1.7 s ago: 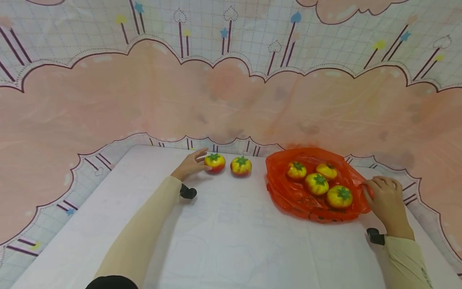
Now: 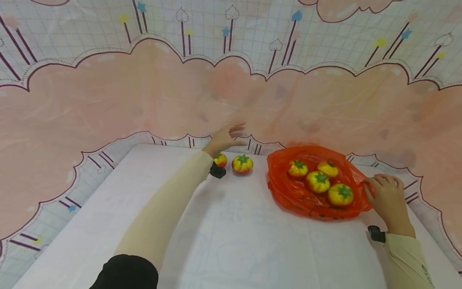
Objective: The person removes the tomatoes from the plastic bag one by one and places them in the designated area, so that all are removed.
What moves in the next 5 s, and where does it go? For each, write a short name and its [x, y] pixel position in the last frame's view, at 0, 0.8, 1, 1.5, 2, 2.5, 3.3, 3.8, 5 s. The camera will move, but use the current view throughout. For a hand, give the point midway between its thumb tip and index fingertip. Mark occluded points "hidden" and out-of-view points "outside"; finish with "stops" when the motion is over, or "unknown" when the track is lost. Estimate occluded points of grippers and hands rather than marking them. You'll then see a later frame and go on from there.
left hand: [242, 133] [274, 145] [283, 149] [296, 159] [309, 162] [313, 166] [318, 173] [318, 176] [313, 180]

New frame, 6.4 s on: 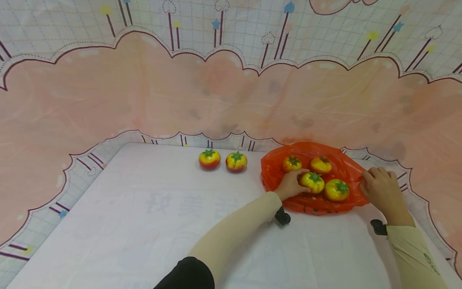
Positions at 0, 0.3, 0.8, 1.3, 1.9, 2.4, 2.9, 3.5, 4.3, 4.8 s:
yellow-red tomato: [313, 183] [312, 183] [315, 179] [316, 176] [318, 168] [303, 163] [281, 160] [242, 154] [188, 148] [175, 151]
left hand: [306, 179] [305, 179] [308, 175] [309, 173] [310, 164] [295, 159] [272, 157] [233, 152] [179, 146] [167, 149]

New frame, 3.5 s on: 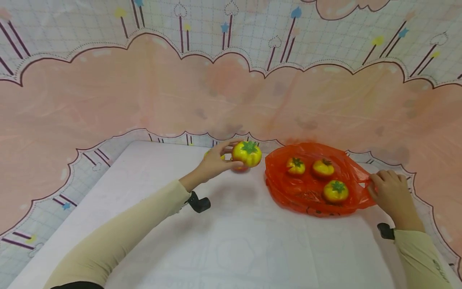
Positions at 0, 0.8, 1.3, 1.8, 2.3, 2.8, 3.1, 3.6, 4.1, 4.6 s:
yellow-red tomato: [247, 154] [194, 147] [181, 150] [185, 153] [189, 156] stops
left hand: [239, 151] [186, 145] [173, 147] [177, 151] [182, 154] [182, 154] [181, 153] [175, 152] [166, 139] [185, 120]

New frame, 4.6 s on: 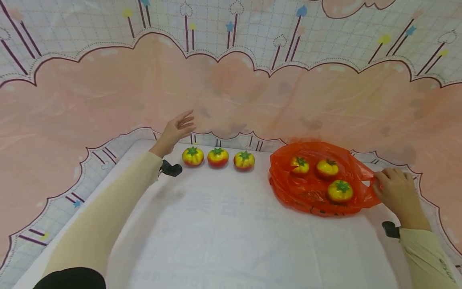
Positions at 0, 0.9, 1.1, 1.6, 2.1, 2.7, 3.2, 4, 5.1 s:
yellow-red tomato: [300, 166] [300, 166] [300, 166] [300, 166] [302, 165] [303, 166] [305, 169] stops
left hand: [189, 119] [285, 132] [300, 142] [310, 156] [305, 160] [304, 162] [302, 164] [301, 166] [303, 168]

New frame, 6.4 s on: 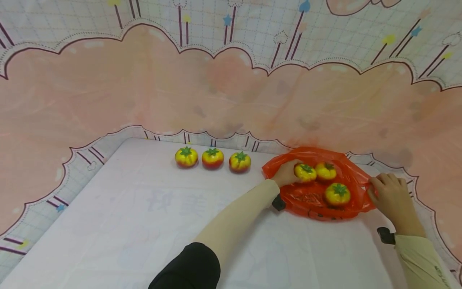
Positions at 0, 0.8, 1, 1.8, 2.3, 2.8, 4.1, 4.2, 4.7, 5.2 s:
yellow-red tomato: [305, 173] [305, 175] [306, 175] [307, 175] [310, 174] [316, 171] [310, 167] [309, 167] [296, 170] [282, 175]
left hand: [298, 171] [298, 173] [298, 174] [300, 175] [303, 173] [309, 170] [302, 166] [299, 166] [287, 170] [273, 174]

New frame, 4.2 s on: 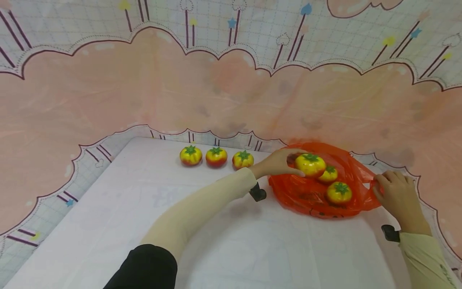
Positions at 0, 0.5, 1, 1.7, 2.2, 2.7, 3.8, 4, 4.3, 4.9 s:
yellow-red tomato: [310, 165] [298, 169] [284, 173] [250, 170] [217, 158] [182, 151] [155, 159] stops
left hand: [301, 165] [289, 168] [276, 172] [242, 168] [210, 157] [175, 150] [147, 159] stops

